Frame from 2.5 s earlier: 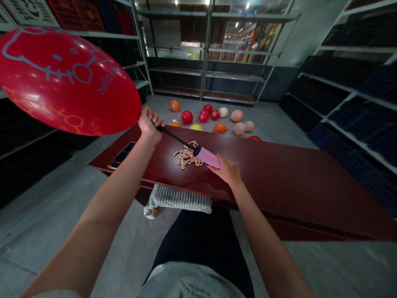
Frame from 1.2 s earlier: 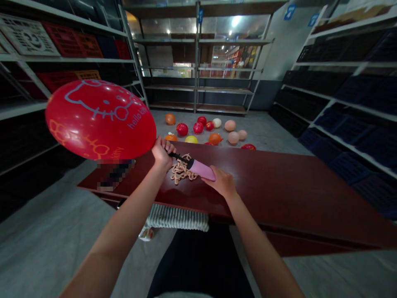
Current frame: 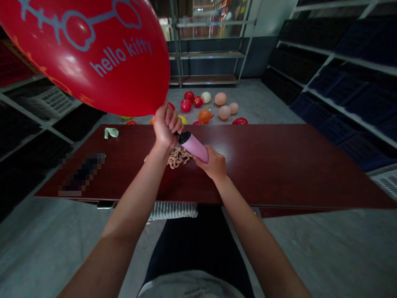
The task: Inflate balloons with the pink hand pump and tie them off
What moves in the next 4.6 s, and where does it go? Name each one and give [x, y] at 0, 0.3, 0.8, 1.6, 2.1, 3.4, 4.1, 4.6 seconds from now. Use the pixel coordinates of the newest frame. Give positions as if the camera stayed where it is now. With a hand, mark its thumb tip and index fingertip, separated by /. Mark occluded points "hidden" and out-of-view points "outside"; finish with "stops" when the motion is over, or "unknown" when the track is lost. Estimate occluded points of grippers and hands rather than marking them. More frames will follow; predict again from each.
red Hello Kitty balloon: [93, 46] [45, 90] outside [88, 95] [71, 97] [96, 80] [29, 127] outside
pink hand pump: [194, 147] [185, 151] [178, 160] [192, 148] [185, 150] [193, 144] [180, 158] [184, 162]
left hand: [163, 96]/[168, 120] [144, 114]/[145, 132] [79, 125]/[81, 142] [147, 98]/[153, 117] [146, 116]/[148, 128] [157, 93]/[160, 113] [127, 131]/[127, 142] [97, 136]/[95, 146]
right hand: [194, 156]/[201, 149] [188, 162]/[196, 150] [184, 170]/[190, 155] [192, 158]/[200, 147] [189, 160]/[195, 148] [192, 156]/[201, 148] [187, 166]/[190, 155] [192, 169]/[194, 156]

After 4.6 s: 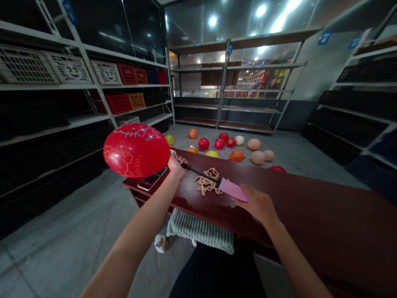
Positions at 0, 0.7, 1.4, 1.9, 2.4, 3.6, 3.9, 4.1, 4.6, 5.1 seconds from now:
red Hello Kitty balloon: [136, 150] [170, 151] [210, 130] [252, 147] [241, 146] [243, 147] [255, 147] stops
pink hand pump: [230, 189] [229, 181] [254, 202] [242, 195] stops
left hand: [177, 153]/[175, 159] [207, 156]/[206, 163] [220, 156]/[217, 161] [226, 168]/[225, 171] [229, 169]/[226, 173] [234, 164]/[232, 169] [230, 174]/[230, 170] [226, 181]/[227, 178] [230, 177]/[231, 174] [231, 166]/[235, 168]
right hand: [235, 197]/[238, 187] [229, 189]/[230, 172] [230, 200]/[226, 190] [234, 174]/[225, 165] [232, 173]/[226, 164] [236, 168]/[231, 168] [241, 164]/[237, 164] stops

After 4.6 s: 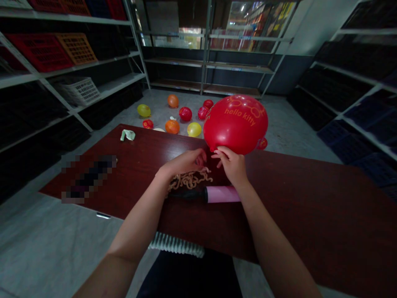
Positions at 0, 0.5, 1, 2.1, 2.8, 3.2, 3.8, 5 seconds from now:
red Hello Kitty balloon: [236, 126] [237, 125] [229, 122] [210, 124] [219, 124] [226, 126] [231, 128] [216, 124]
short beige string: hidden [205, 155] [205, 139] hidden [219, 148] [206, 148] [210, 149] [218, 152]
left hand: [203, 168]/[206, 163] [205, 155]/[210, 157] [210, 144]/[203, 140] [218, 156]/[224, 157] [212, 148]/[214, 146] [207, 141]/[205, 140] [211, 143]/[210, 144] [217, 157]/[218, 153]
right hand: [217, 151]/[214, 150] [218, 151]/[214, 149] [212, 155]/[207, 153] [215, 153]/[208, 151] [232, 147]/[225, 154] [209, 158]/[206, 163] [204, 163]/[203, 165] [227, 150]/[226, 159]

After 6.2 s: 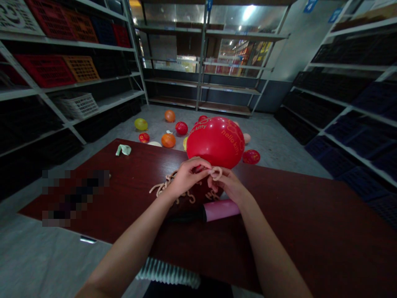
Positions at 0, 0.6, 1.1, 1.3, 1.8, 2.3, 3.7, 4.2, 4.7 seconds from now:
short beige string: [216, 173] [206, 162] [208, 165] [205, 165] [215, 163] [209, 157] [210, 163] stops
left hand: [212, 171]/[211, 171] [203, 161]/[197, 163] [213, 168]/[213, 164] [212, 167]/[202, 164] [209, 163]/[214, 169] [209, 167]/[211, 159] [210, 164]/[207, 166] [209, 170]/[209, 168] [208, 166]/[207, 166]
right hand: [211, 175]/[208, 174] [205, 171]/[203, 172] [212, 168]/[209, 167] [211, 167]/[207, 168] [214, 166]/[209, 164] stops

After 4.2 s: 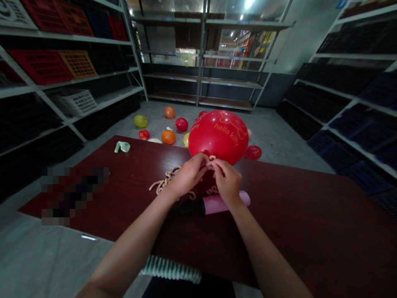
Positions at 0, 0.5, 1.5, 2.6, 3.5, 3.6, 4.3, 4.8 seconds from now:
left hand: [209, 167]/[209, 164] [208, 163]/[207, 163] [205, 158]/[198, 157] [207, 155]/[205, 155] [204, 153]/[200, 156] [205, 154]/[199, 157] [210, 160]/[201, 156] [211, 165]/[195, 161]
right hand: [215, 164]/[209, 161] [215, 164]/[209, 160] [211, 168]/[205, 168] [214, 164]/[212, 162] [213, 168]/[211, 167] [213, 169]/[211, 169] [205, 169]/[208, 168] [207, 167]/[209, 168]

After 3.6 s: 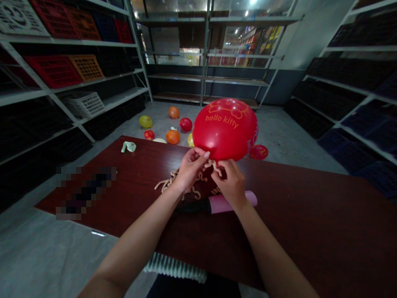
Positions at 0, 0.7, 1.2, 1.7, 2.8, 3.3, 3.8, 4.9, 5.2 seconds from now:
red Hello Kitty balloon: [225, 130] [220, 135] [220, 135] [222, 134] [210, 124] [203, 137] stops
pink hand pump: [220, 204] [220, 204] [220, 204] [220, 204] [220, 204] [220, 204] [216, 208] [221, 204] [234, 232]
pale green uninflated balloon: [129, 147] [129, 147] [129, 147] [129, 147] [129, 147] [129, 147] [126, 148] [166, 157] [175, 156]
short beige string: [214, 166] [212, 161] [212, 165] [207, 162] hidden hidden hidden hidden hidden
left hand: [210, 153]/[204, 157] [215, 160]/[205, 156] [216, 165]/[200, 160] [206, 154]/[190, 156] [205, 139]/[196, 141] [185, 152]/[187, 145] [128, 152]/[128, 146] [169, 162]/[170, 159] [183, 162]/[182, 159]
right hand: [218, 169]/[216, 169] [210, 169]/[213, 167] [212, 167]/[214, 168] [213, 168]/[211, 170] [217, 167]/[212, 166] [214, 172]/[211, 174] [216, 197]/[215, 190] [215, 210]/[219, 193] [219, 208]/[216, 209]

